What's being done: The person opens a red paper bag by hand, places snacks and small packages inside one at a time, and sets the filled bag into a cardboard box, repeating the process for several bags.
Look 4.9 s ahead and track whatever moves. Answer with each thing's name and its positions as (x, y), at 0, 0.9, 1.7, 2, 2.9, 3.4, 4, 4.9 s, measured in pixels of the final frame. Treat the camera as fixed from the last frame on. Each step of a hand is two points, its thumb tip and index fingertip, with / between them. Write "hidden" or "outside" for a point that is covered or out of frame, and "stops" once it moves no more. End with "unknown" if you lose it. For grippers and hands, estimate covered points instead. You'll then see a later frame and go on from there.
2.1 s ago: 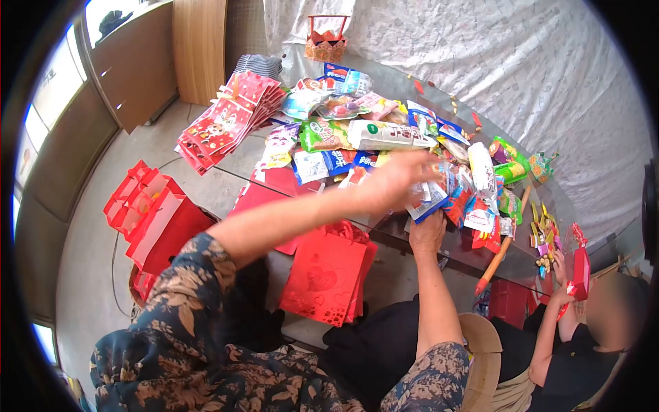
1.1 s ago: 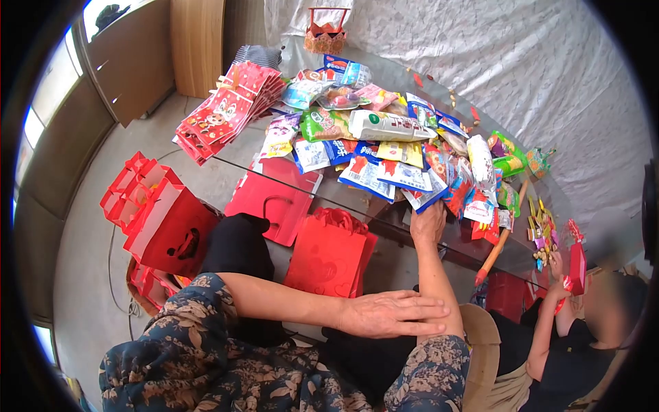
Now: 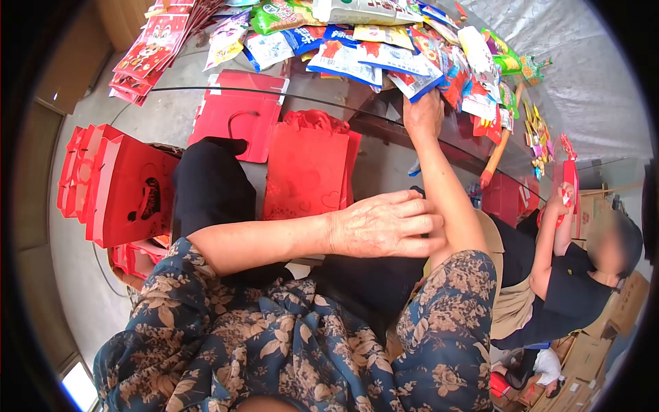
red paper gift bag with heart print: (307, 173) (307, 173) (307, 173) (307, 173) (308, 176) (306, 180) (317, 199) (299, 223)
left hand: (411, 243)/(437, 239) (409, 252)/(433, 248) (413, 260)/(435, 256) (377, 246)/(390, 237) (306, 141)/(305, 124) (302, 135)/(305, 127) (310, 164)/(322, 145) (300, 177)/(314, 176)
right hand: (407, 92)/(419, 79) (408, 92)/(420, 81) (408, 92)/(421, 80) (409, 90)/(422, 84) (408, 90)/(422, 84) (411, 94)/(419, 84) (375, 176)/(367, 168) (338, 204)/(334, 205)

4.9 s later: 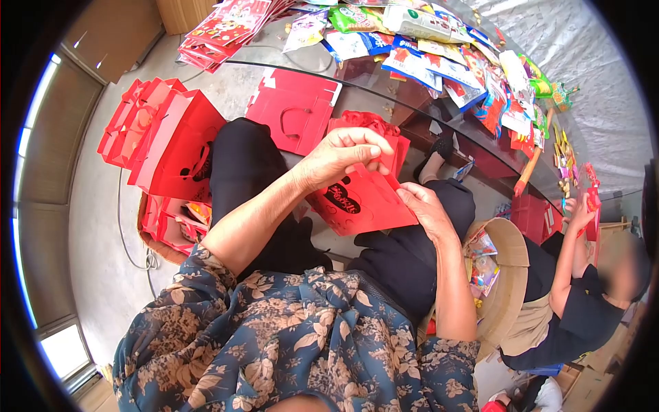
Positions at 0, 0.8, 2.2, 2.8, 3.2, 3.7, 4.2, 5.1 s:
red paper gift bag with heart print: (364, 198) (400, 167) (426, 200) (417, 202) (447, 213) (432, 197) (409, 151) (407, 146)
red, blue and white snack packet: (492, 108) (492, 108) (492, 108) (492, 108) (492, 108) (492, 108) (492, 108) (515, 120)
left hand: (378, 151)/(388, 153) (375, 191)/(372, 178) (387, 224)/(386, 215) (392, 267)/(401, 263) (403, 294)/(412, 287) (402, 223)/(410, 215) (390, 171)/(390, 158) (391, 171)/(393, 157)
right hand: (396, 190)/(390, 193) (440, 170)/(442, 170) (404, 227)/(405, 225) (399, 219)/(394, 199) (428, 188)/(426, 169) (412, 175)/(408, 166) (482, 138)/(496, 124) (519, 137)/(520, 132)

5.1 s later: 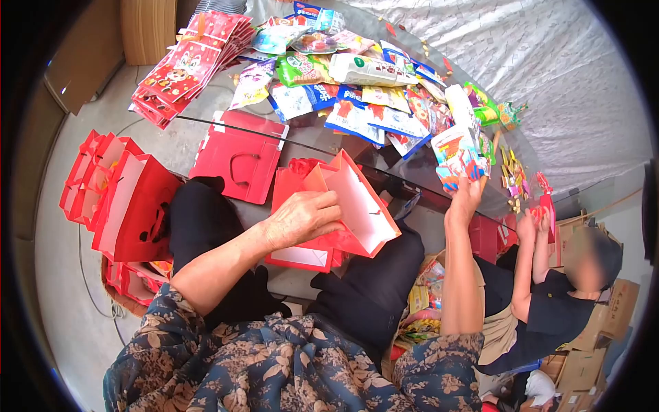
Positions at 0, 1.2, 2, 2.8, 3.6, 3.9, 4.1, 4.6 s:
red paper gift bag with heart print: (350, 206) (353, 208) (353, 207) hidden (349, 207) (348, 211) (343, 225) (349, 215)
red, blue and white snack packet: (458, 159) (355, 222) (356, 220) hidden (352, 220) (351, 226) hidden hidden
red snack pouch with food picture: (424, 107) (424, 107) (424, 107) (428, 109) (462, 105) (405, 185) (369, 200) (348, 228)
right hand: (463, 174)/(464, 168) (470, 174)/(470, 174) (445, 146)/(442, 151) (438, 123)/(435, 124) (474, 136)/(476, 129) (428, 216)/(425, 209) (392, 232)/(392, 223) (421, 211)/(416, 205)

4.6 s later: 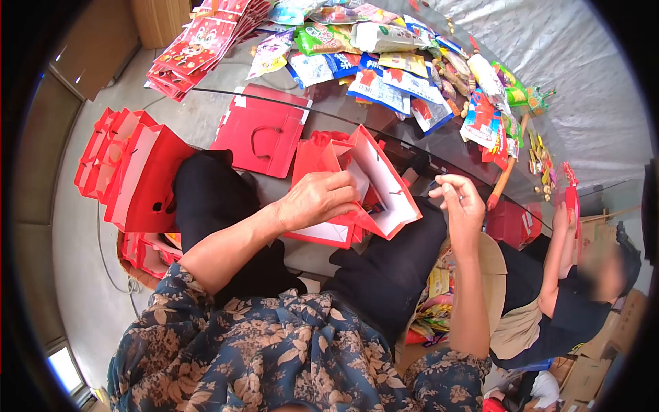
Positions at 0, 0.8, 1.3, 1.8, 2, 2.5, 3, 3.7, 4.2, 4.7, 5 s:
red paper gift bag with heart print: (371, 185) (367, 181) (369, 187) (356, 184) (353, 184) (349, 189) (351, 178) (359, 182) stops
red snack pouch with food picture: (368, 196) (360, 189) (365, 199) hidden hidden hidden hidden (337, 168) (332, 163) stops
blue and white snack pouch: (431, 113) (451, 110) (470, 148) (398, 189) (377, 191) (368, 185) (357, 188) (368, 192) stops
small purple snack packet: hidden hidden hidden hidden hidden hidden hidden hidden (382, 96) (398, 107) (392, 100)
left hand: (350, 210)/(352, 199) (353, 208)/(353, 197) (346, 213)/(348, 202) (346, 213)/(349, 203) (346, 213)/(349, 203) (346, 221)/(347, 210) (344, 225)/(347, 213) (344, 213)/(347, 202) (341, 212)/(348, 200) (344, 211)/(352, 199) (347, 209)/(355, 198)
right hand: (447, 184)/(442, 178) (455, 122)/(456, 123) (502, 196)/(506, 195) (433, 220)/(439, 222) (397, 216)/(402, 213) (385, 206)/(389, 208) (363, 203)/(367, 199) (387, 127)/(381, 108) (375, 109)/(393, 86) (383, 113)/(401, 92) (378, 103)/(393, 80)

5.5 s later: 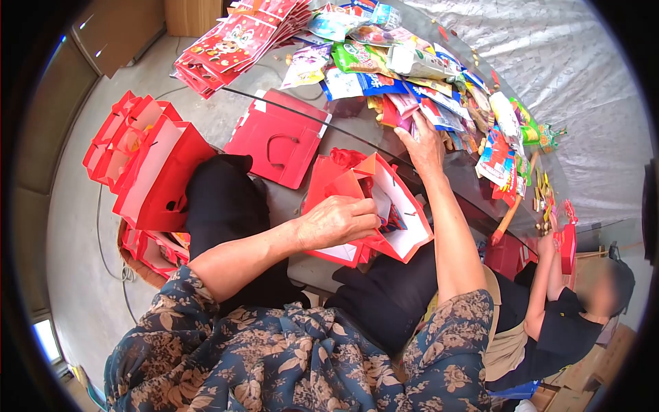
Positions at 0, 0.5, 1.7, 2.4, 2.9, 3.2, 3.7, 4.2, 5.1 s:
red paper gift bag with heart print: (385, 208) (385, 208) (382, 216) (385, 208) (383, 213) (378, 210) (378, 208) (389, 233) outside
red snack pouch with food picture: (368, 188) (367, 188) (368, 202) (369, 196) (369, 197) (373, 203) (375, 198) hidden hidden
small purple snack packet: (412, 126) (408, 121) (379, 237) (383, 231) (378, 231) (381, 234) (381, 230) (395, 261) hidden
small tan peanut: hidden hidden (454, 151) (451, 143) (447, 185) (427, 201) hidden hidden hidden
left hand: (366, 234)/(374, 225) (367, 232)/(373, 223) (363, 244)/(370, 235) (363, 239)/(371, 228) (361, 242)/(368, 232) (356, 238)/(368, 228) (346, 234)/(361, 212) (378, 227)/(383, 200) unknown
right hand: (398, 130)/(412, 109) (406, 126)/(407, 114) (436, 213)/(435, 206) (447, 148)/(455, 141) (446, 193)/(448, 184) (417, 211)/(426, 194) (433, 214)/(414, 208) (419, 235)/(412, 231) (407, 209)/(401, 203)

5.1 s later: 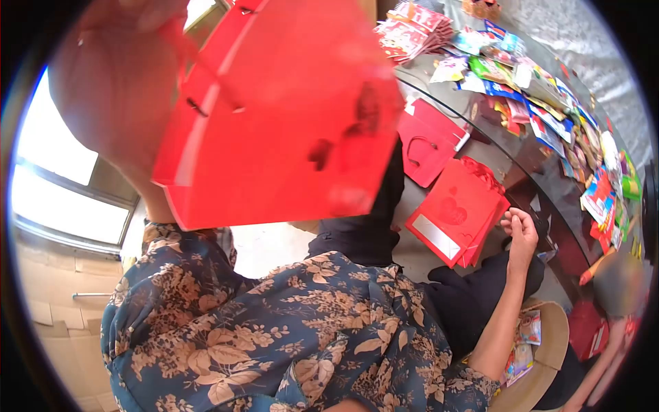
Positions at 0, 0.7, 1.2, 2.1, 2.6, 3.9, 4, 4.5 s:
red paper gift bag with heart print: (283, 118) (229, 153) (265, 140) (251, 126) stops
red paper gift bag with ribbon handles: (455, 211) (455, 211) (455, 211) (455, 211) (457, 210) (507, 176) (503, 176) (498, 182)
right hand: (515, 216)/(512, 209) (508, 219)/(504, 215) (506, 220)/(502, 216) (484, 219)/(488, 215) (475, 224)/(479, 220) (522, 222)/(528, 209) (511, 226)/(516, 210) (503, 213)/(505, 202)

